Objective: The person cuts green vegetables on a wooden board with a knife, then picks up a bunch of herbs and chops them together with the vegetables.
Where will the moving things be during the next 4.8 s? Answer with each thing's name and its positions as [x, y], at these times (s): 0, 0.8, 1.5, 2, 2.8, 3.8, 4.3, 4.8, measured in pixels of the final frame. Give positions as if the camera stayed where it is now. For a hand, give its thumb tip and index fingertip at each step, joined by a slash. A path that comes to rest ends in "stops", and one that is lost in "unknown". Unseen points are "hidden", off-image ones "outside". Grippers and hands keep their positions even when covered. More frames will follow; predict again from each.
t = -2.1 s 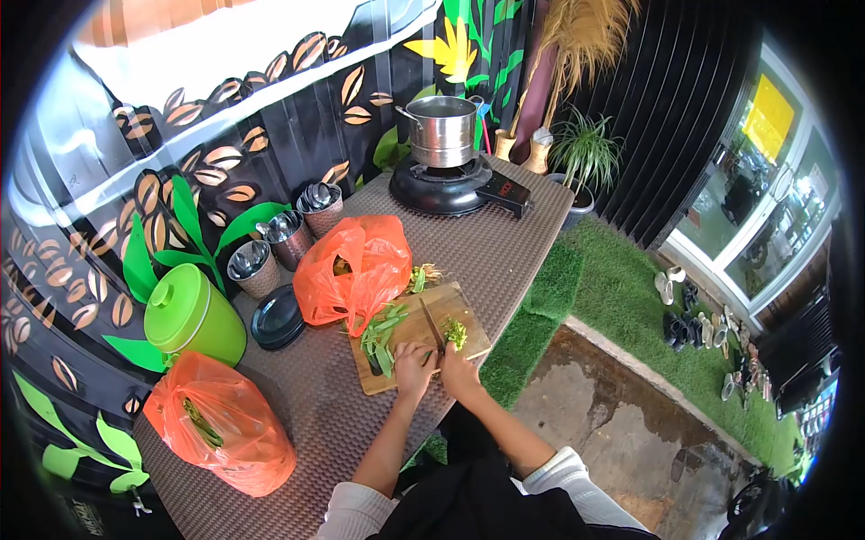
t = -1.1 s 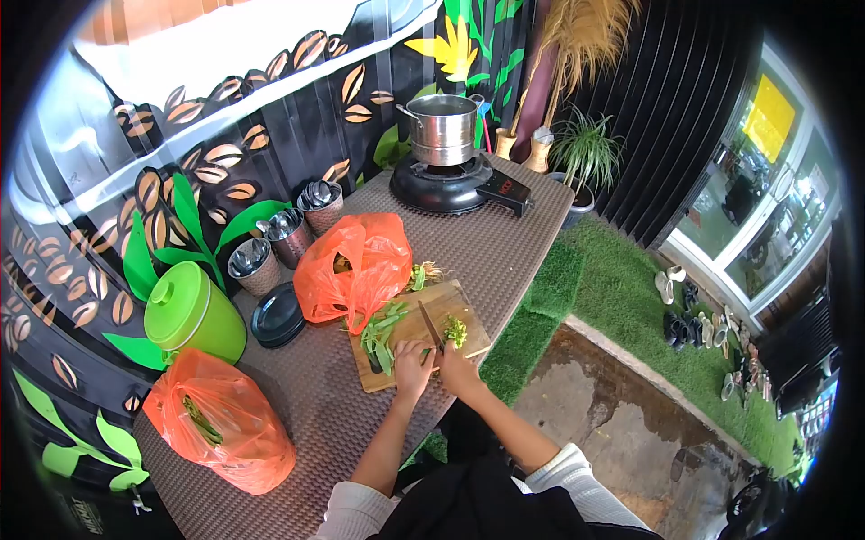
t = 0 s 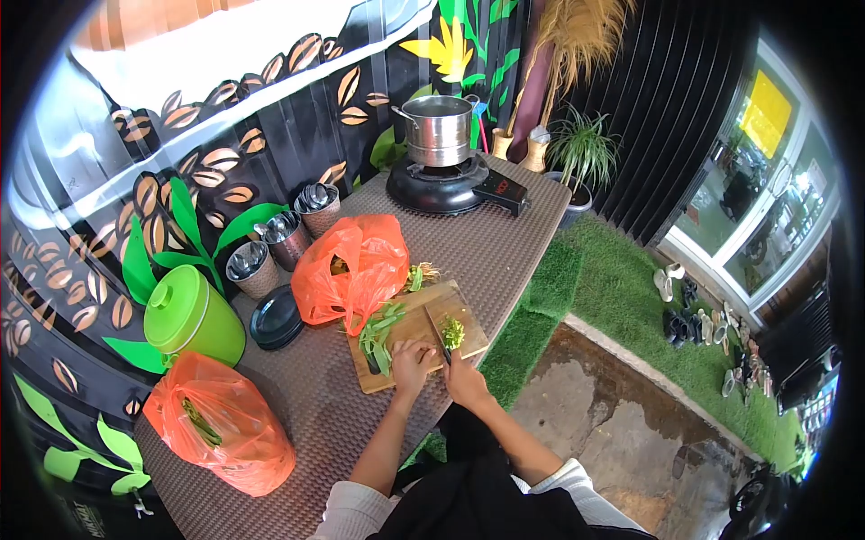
left hand: [432, 348]/[429, 342] [432, 350]/[432, 344] [431, 349]/[424, 339] [431, 350]/[424, 343] [427, 350]/[420, 344] [423, 351]/[416, 341] [424, 351]/[419, 344] [422, 308]/[424, 306]

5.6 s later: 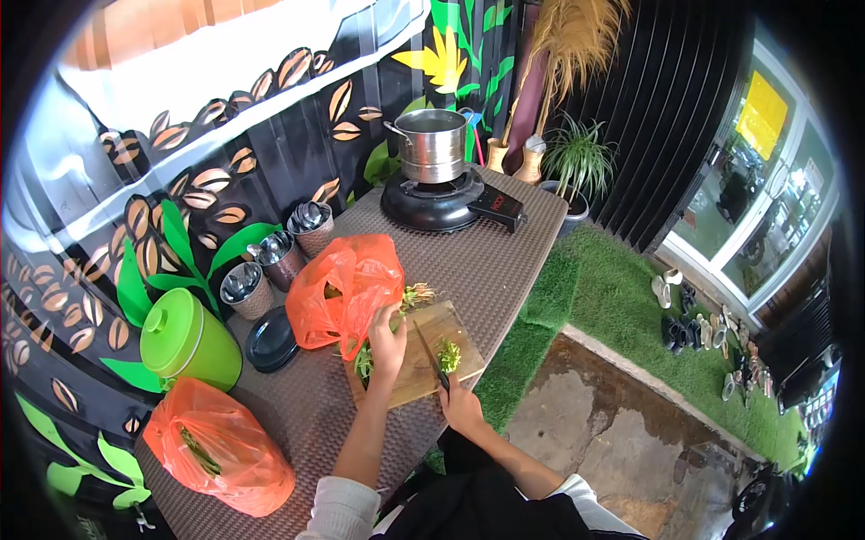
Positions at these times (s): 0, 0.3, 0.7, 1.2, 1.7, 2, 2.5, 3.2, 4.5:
green vegetable stalk: [396, 321] [410, 371] [412, 378] [423, 382] [421, 382] stops
left hand: [401, 313]/[399, 302] [419, 371]/[414, 362] [419, 374]/[418, 370] [427, 375]/[427, 372] stops

